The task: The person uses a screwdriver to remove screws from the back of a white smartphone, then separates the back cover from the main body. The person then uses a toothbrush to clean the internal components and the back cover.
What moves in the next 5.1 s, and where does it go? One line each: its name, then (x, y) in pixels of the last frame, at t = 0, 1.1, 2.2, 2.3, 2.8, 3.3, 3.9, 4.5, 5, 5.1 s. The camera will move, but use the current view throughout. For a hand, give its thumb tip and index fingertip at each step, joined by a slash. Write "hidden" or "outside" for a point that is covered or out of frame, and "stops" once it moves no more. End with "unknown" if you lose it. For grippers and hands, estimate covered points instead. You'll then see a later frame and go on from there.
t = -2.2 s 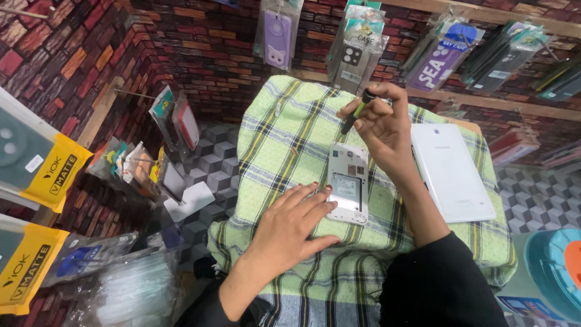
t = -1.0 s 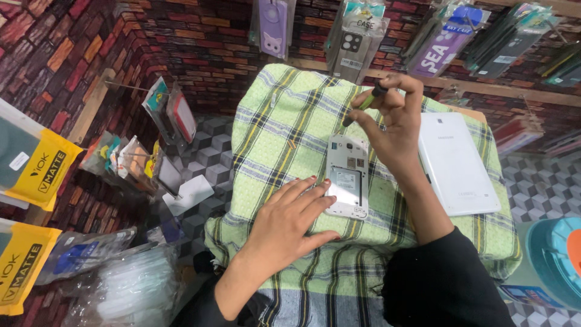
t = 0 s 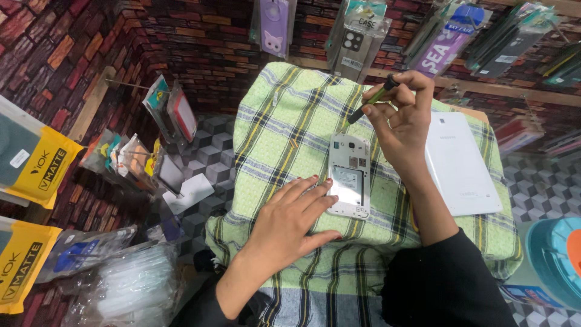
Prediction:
black and green screwdriver: (368, 104) (382, 97) (340, 138) (340, 138) (366, 121) (398, 145) (402, 147) (402, 147) (402, 144) (401, 133)
right hand: (366, 107)/(395, 81) (376, 99)/(399, 73) (338, 138)/(338, 129) (339, 139)/(338, 128) (363, 129)/(361, 118) (391, 161)/(394, 154) (398, 162)/(399, 156) (396, 156)/(399, 156) (388, 159)/(398, 154) (385, 137)/(393, 136)

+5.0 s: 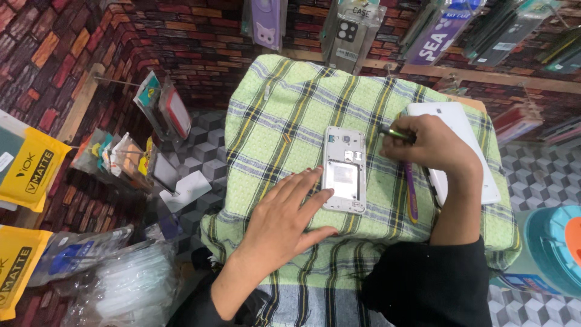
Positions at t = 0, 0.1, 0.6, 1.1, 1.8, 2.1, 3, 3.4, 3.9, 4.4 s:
white smartphone with open back: (344, 170) (344, 170) (341, 184) (340, 183) (344, 177) (345, 177) (347, 177) (337, 177) (327, 169) (327, 169)
black and green screwdriver: (399, 135) (399, 125) (363, 133) (361, 134) (383, 124) (384, 125) (397, 124) (367, 122) (378, 119) (369, 127)
left hand: (337, 232)/(326, 190) (335, 231)/(326, 189) (333, 228)/(327, 186) (333, 227)/(326, 188) (335, 228)/(331, 177) (335, 229)/(332, 177) (339, 228)/(335, 178) (339, 227)/(328, 177) (336, 215)/(316, 168) (332, 211)/(314, 168)
right hand: (385, 152)/(396, 146) (382, 129)/(390, 128) (349, 140)/(353, 143) (349, 138)/(359, 144) (365, 135)/(367, 130) (368, 135)/(368, 130) (372, 138)/(372, 129) (363, 122)/(352, 123) (383, 111)/(408, 76) (370, 124)/(388, 99)

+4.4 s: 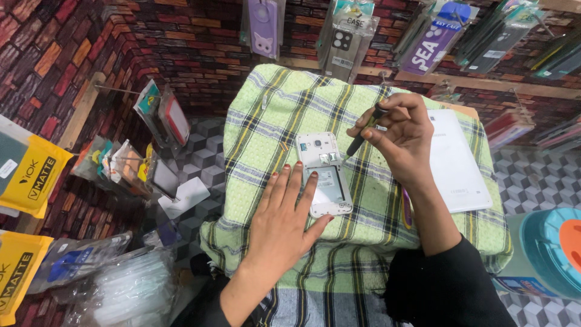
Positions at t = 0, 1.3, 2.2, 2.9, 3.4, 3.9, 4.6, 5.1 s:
black and green screwdriver: (364, 133) (362, 138) (362, 137) (363, 134) (368, 131) (358, 155) (345, 158) (344, 163)
right hand: (365, 130)/(383, 106) (358, 137)/(384, 109) (361, 142)/(384, 108) (361, 142)/(384, 106) (368, 137)/(389, 94) (345, 170)/(348, 158) (344, 169)/(340, 156) (344, 177)/(342, 163)

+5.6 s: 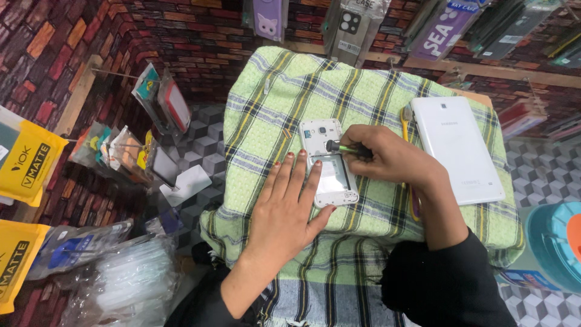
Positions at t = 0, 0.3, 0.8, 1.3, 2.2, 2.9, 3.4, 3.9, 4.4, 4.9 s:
white smartphone with open back: (328, 163) (327, 162) (329, 163) (328, 162) (328, 162) (324, 162) (310, 175) (317, 172) stops
black and green screwdriver: (350, 150) (351, 149) (353, 151) (353, 148) (402, 122) (382, 101) (377, 104) (371, 101) (365, 105) (361, 110)
left hand: (332, 206)/(315, 163) (330, 206)/(314, 162) (331, 206)/(316, 162) (331, 206)/(315, 162) (331, 204)/(315, 163) (322, 207)/(321, 186) (306, 226)/(296, 199) (318, 218)/(315, 186) stops
right hand: (351, 165)/(347, 150) (345, 161)/(345, 148) (350, 163)/(347, 151) (349, 160)/(347, 148) (401, 133)/(390, 126) (369, 112)/(413, 59) (362, 100)/(407, 83) (357, 102)/(398, 80) (355, 103)/(367, 93) (350, 110)/(354, 102)

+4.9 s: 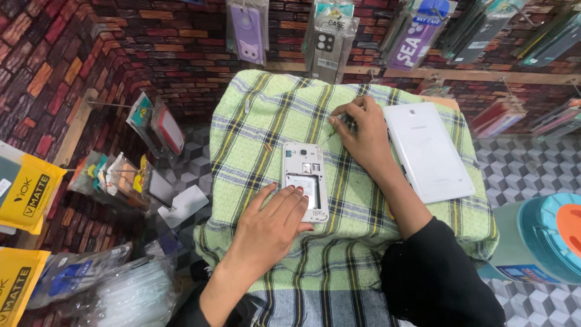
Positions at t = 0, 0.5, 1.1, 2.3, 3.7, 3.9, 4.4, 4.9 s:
white smartphone with open back: (304, 182) (304, 182) (305, 181) (307, 182) (297, 173) stops
black and green screwdriver: (343, 121) (343, 122) (344, 123) (344, 123) (339, 149) (343, 160) stops
left hand: (311, 224)/(304, 199) (311, 224)/(304, 199) (314, 222)/(304, 199) (320, 225)/(307, 199) (299, 207)/(293, 187) (297, 205)/(290, 185) (302, 212)/(295, 190) (306, 218)/(298, 193)
right hand: (333, 121)/(336, 114) (333, 122)/(335, 119) (332, 122)/(336, 119) (332, 122)/(335, 117) (341, 162)/(332, 152) (341, 173)/(330, 159) (347, 173)/(332, 164) (344, 169)/(333, 163)

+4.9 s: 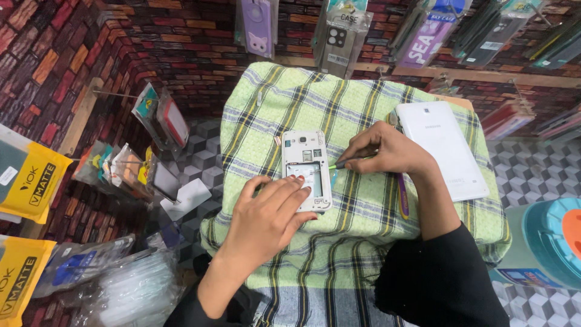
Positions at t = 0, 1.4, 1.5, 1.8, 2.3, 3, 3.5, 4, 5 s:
white smartphone with open back: (305, 170) (301, 167) (300, 166) (300, 164) (298, 164) (305, 164) (317, 167) stops
black and green screwdriver: (353, 162) (358, 151) (358, 149) (360, 146) (357, 143) (346, 124) (356, 130) (360, 131) (354, 160)
left hand: (313, 216)/(306, 190) (318, 208)/(301, 186) (316, 207)/(300, 185) (315, 207)/(300, 186) (310, 207)/(298, 185) (312, 214)/(312, 196) stops
right hand: (351, 167)/(341, 160) (356, 159)/(344, 147) (355, 157)/(344, 146) (356, 155)/(347, 144) (354, 147)/(346, 141) (350, 119)/(341, 118) (366, 131)/(351, 126) (368, 132)/(353, 125) (348, 191)/(328, 157)

